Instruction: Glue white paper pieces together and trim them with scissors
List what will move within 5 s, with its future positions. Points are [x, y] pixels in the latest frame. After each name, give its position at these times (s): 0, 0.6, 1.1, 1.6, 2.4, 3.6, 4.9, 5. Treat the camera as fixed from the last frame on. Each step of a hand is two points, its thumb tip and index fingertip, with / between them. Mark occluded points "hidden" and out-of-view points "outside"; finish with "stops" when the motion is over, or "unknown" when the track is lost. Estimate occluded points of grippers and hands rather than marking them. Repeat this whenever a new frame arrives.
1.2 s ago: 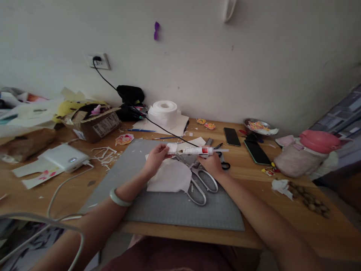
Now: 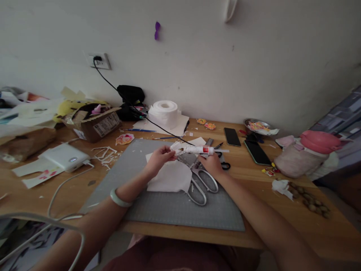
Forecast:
white hot glue gun with red trigger: [200, 151] [200, 151] [199, 151] [199, 150] [199, 151] [200, 150] [195, 159] [194, 160]
right hand: [199, 155]/[197, 148] [200, 155]/[197, 148] [200, 155]/[197, 150] [201, 155]/[198, 149] [200, 155]/[197, 149] [202, 154]/[199, 148] [198, 156]/[197, 156] [198, 157]/[197, 156]

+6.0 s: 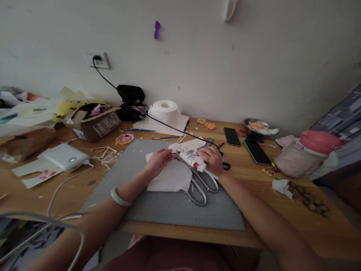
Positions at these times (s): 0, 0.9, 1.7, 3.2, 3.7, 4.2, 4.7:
white hot glue gun with red trigger: [195, 161] [196, 159] [197, 160] [208, 151] [205, 149] [202, 147] [202, 147]
right hand: [197, 158]/[195, 156] [199, 155]/[197, 155] [198, 156]/[196, 155] [203, 150]/[202, 148] [200, 152]/[200, 149] [201, 154]/[199, 153] [200, 154]/[199, 154]

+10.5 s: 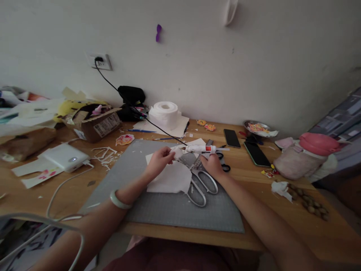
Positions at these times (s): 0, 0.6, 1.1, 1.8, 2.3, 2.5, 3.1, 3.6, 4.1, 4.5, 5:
white hot glue gun with red trigger: [202, 150] [211, 143] [209, 140] [187, 149] [188, 145] [186, 147] [186, 149] [187, 148] [187, 145] [186, 149] [187, 150]
left hand: [175, 153]/[173, 156] [170, 154]/[165, 161] [175, 149]/[177, 165] [187, 163]/[183, 170] [183, 157]/[175, 166] [182, 158]/[174, 166] [182, 162]/[173, 167] [182, 160]/[173, 166] [182, 159]/[175, 168] [183, 163]/[176, 173] [184, 164]/[178, 173]
right hand: [201, 156]/[199, 157] [202, 148]/[204, 152] [204, 145]/[204, 142] [191, 158]/[193, 150] [190, 156]/[195, 154] [188, 158]/[195, 157] [191, 164]/[194, 161] [190, 161]/[194, 159] [191, 157]/[194, 146] [193, 159]/[194, 154] [194, 158]/[195, 149]

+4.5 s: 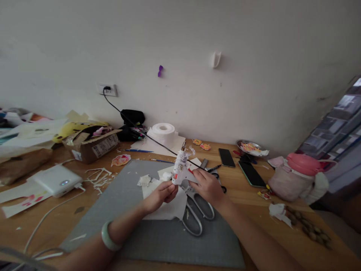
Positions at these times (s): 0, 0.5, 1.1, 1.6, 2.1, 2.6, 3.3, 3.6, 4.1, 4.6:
white hot glue gun with red trigger: [181, 169] [182, 171] [182, 172] [182, 173] [201, 166] [198, 171] [196, 173] stops
left hand: [178, 185]/[170, 196] [179, 186]/[172, 196] [178, 187]/[172, 196] [173, 187]/[169, 191] [166, 167]/[164, 169] [169, 173]/[170, 171] [170, 173]/[170, 172] [170, 172]/[169, 174] stops
right hand: [188, 180]/[189, 174] [189, 179]/[190, 169] [186, 183]/[190, 178] [187, 187]/[191, 184] [195, 175]/[188, 174] [197, 176]/[188, 184] [195, 178]/[189, 187] stops

